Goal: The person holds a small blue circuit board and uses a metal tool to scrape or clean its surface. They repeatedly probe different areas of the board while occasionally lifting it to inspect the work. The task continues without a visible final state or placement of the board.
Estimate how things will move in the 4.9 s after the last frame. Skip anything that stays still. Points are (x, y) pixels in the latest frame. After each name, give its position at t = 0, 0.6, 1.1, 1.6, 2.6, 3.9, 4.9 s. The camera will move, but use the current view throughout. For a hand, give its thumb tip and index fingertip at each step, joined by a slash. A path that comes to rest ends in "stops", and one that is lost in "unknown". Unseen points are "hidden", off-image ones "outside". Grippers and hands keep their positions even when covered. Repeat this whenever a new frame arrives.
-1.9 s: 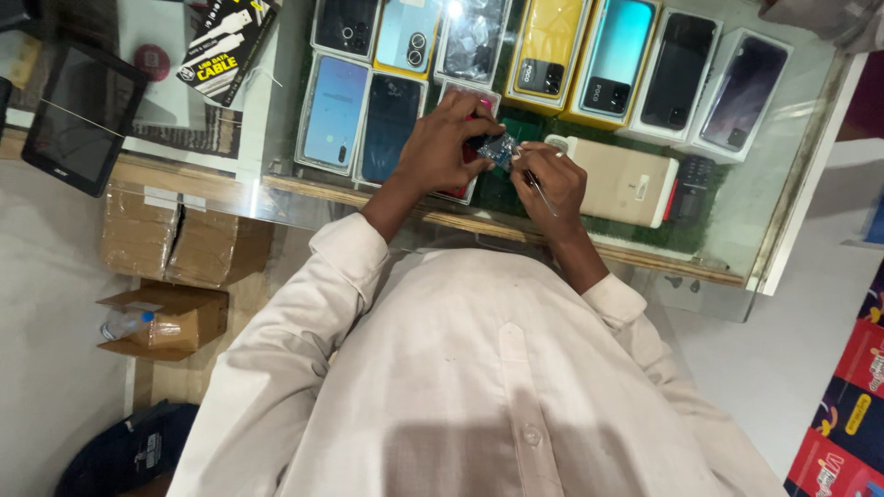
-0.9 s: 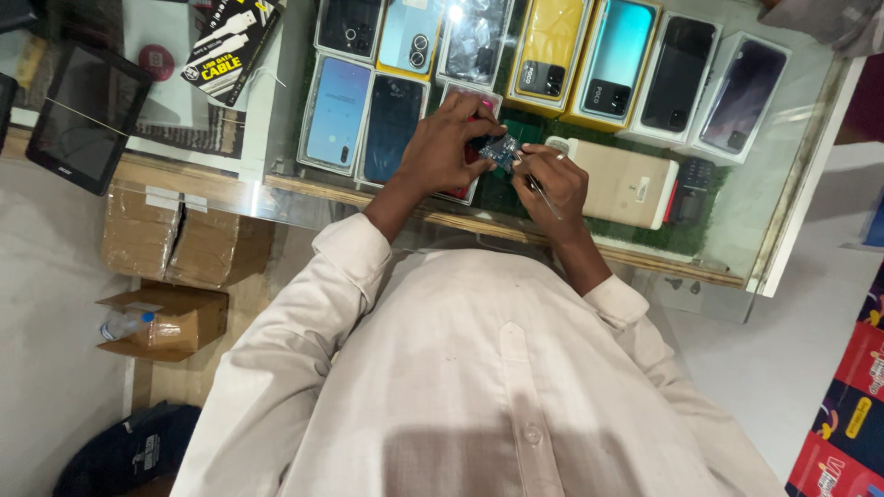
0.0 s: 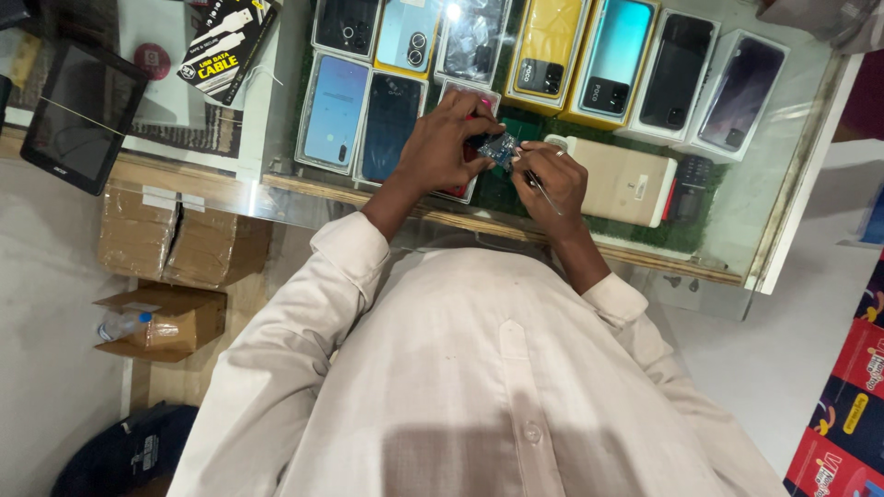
small blue circuit board: (503, 150) (502, 149) (502, 153) (499, 156) (490, 168) (488, 176) (490, 178)
thin metal tweezers: (539, 186) (539, 186) (538, 191) (536, 196) (529, 204) stops
left hand: (491, 170)/(500, 132) (491, 169)/(499, 132) (489, 172)/(499, 134) (488, 174)/(497, 138) (479, 187)/(485, 152) (477, 193)/(485, 158) (479, 194)/(486, 162)
right hand: (516, 164)/(521, 166) (516, 165)/(522, 165) (515, 170)/(519, 166) (512, 172)/(516, 171) (506, 184)/(508, 183) (503, 191)/(505, 190) (504, 192)/(507, 192)

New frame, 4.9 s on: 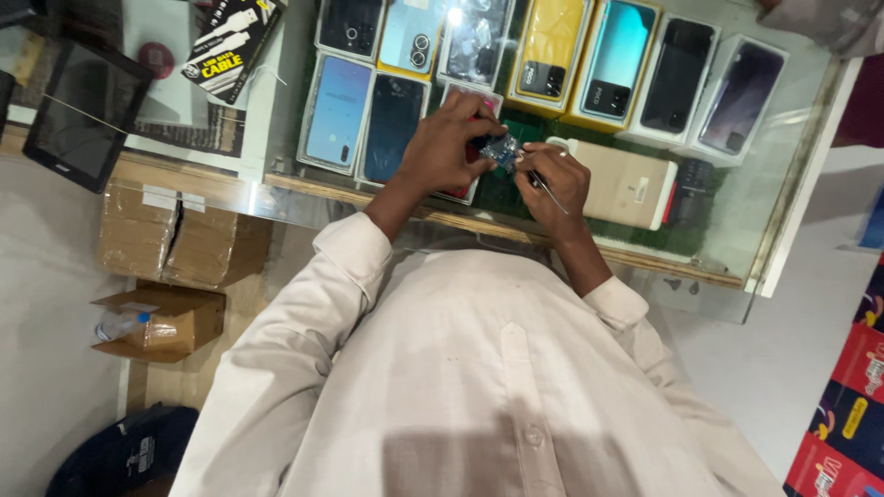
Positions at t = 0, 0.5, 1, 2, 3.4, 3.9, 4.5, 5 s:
small blue circuit board: (504, 150) (506, 151) (505, 159) (500, 164) (497, 169) stops
thin metal tweezers: (546, 186) (546, 187) (543, 195) (537, 199) (532, 204) stops
left hand: (492, 169)/(501, 133) (493, 171)/(502, 134) (492, 178)/(501, 141) (487, 183)/(497, 147) (485, 186)/(493, 152) stops
right hand: (519, 167)/(522, 166) (520, 167)/(522, 166) (517, 174)/(521, 172) (514, 179)/(518, 178) (511, 183)/(514, 183) (509, 184)/(513, 181) stops

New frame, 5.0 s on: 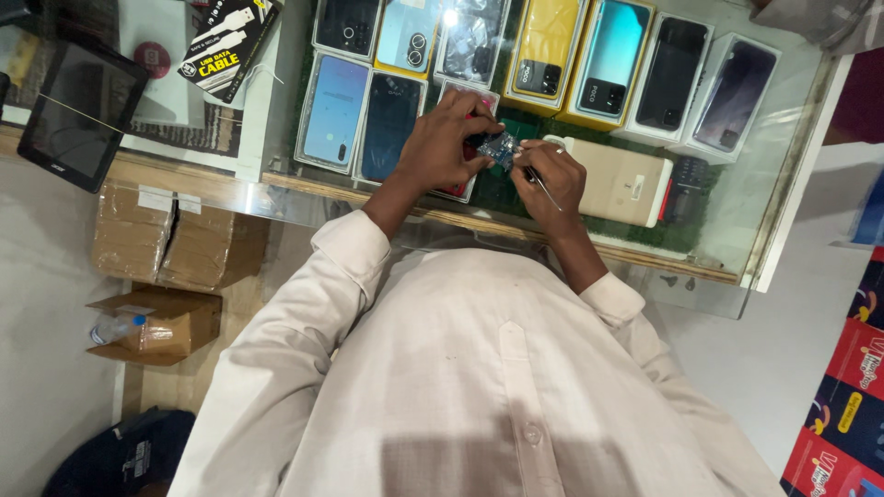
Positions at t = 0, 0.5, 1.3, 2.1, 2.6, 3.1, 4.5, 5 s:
small blue circuit board: (503, 149) (511, 147) (516, 136) (503, 148) (436, 154) (432, 154) (427, 171) (424, 186)
thin metal tweezers: (541, 185) (578, 166) (569, 170) (544, 179) (577, 162) (539, 181) (535, 216) (537, 227)
left hand: (490, 167)/(498, 131) (494, 160)/(497, 125) (496, 137)/(499, 120) (482, 136)/(469, 106) (420, 127)/(427, 100) (414, 121)/(431, 104) (404, 126)/(431, 121) (401, 140)/(428, 135)
right hand: (516, 165)/(519, 163) (554, 131)/(555, 130) (545, 151)/(552, 140) (528, 154)/(533, 150) (553, 146)/(558, 147) (512, 195)/(532, 176) (507, 235)/(518, 202) (507, 235)/(530, 227)

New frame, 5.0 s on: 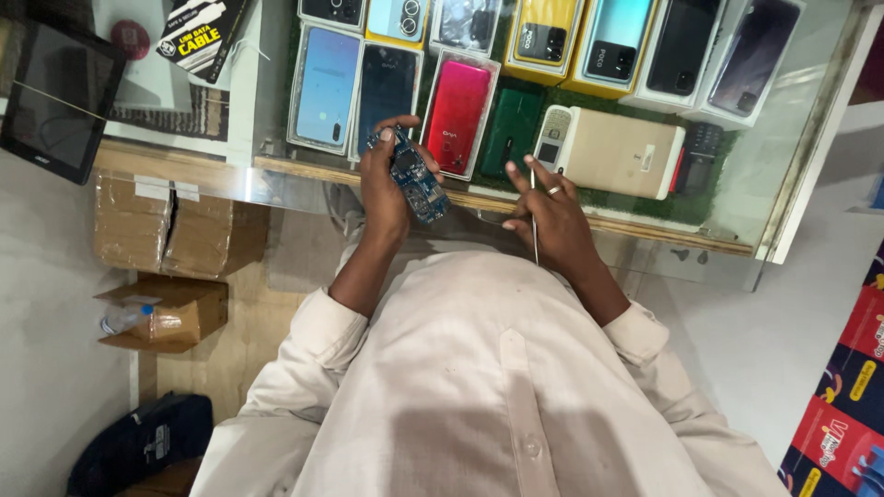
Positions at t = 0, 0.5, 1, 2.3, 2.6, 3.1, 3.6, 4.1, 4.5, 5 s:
small blue circuit board: (412, 177) (420, 181) (431, 163) (498, 213) (510, 182) (501, 112) (520, 82) (508, 5) outside outside
thin metal tweezers: (535, 215) (609, 232) hidden (730, 239) (747, 209) (679, 200) (655, 150) (826, 63) (770, 67) (800, 33)
left hand: (384, 128)/(414, 121) (392, 130)/(424, 123) (403, 109)/(439, 104) (489, 143)/(496, 136) (496, 107)/(502, 102) (499, 20)/(511, 28) outside/(536, 14) outside outside outside
right hand: (503, 224)/(527, 215) (609, 203)/(581, 225) (579, 236)/(581, 248) (754, 222)/(695, 214) (769, 220)/(725, 181) (597, 220)/(606, 186) (535, 196)/(576, 135) outside/(775, 27) (763, 69)/(801, 16) (780, 16)/(774, 3)

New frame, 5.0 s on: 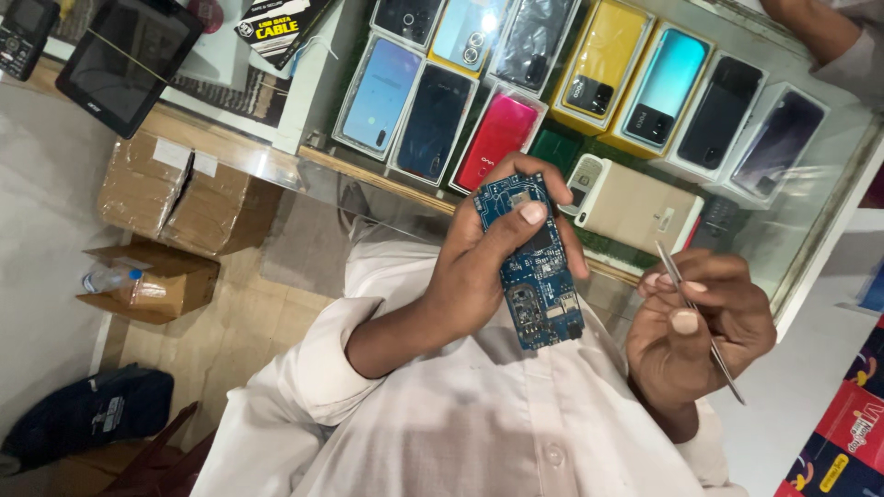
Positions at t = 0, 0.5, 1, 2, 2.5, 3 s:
small blue circuit board: (530, 262) (574, 263) (599, 256) (584, 252) (587, 241) (579, 162)
thin metal tweezers: (699, 322) (703, 308) (716, 310) (725, 301) (724, 254) (690, 190)
left hand: (539, 198)/(560, 194) (621, 246)/(616, 242) (645, 229)/(637, 237) (626, 224)/(618, 232) (626, 212)/(618, 224) (587, 132)/(599, 136)
right hand: (687, 308)/(688, 290) (649, 286)/(663, 270) (662, 276)/(681, 261) (676, 262)/(694, 242) (670, 235)/(670, 227) (656, 173)/(652, 166)

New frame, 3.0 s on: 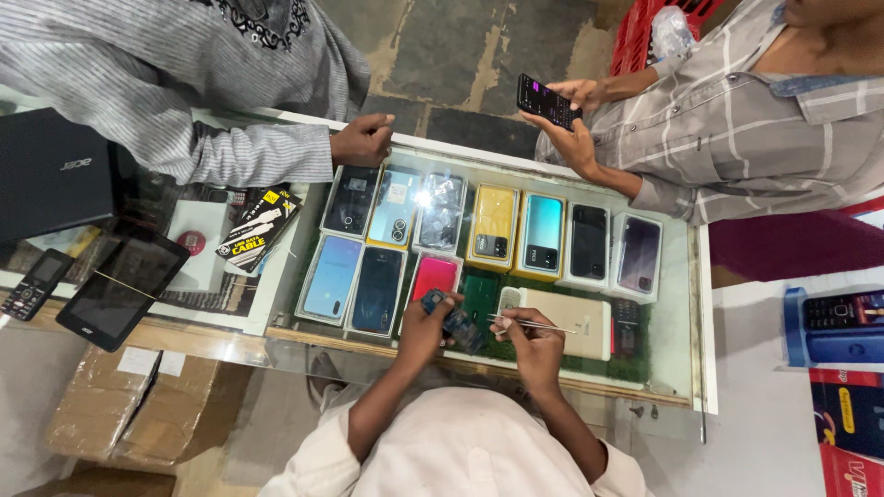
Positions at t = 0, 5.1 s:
small blue circuit board: (453, 320) (479, 254)
thin metal tweezers: (533, 324) (517, 273)
right hand: (506, 317)/(504, 313) (497, 262)/(499, 254)

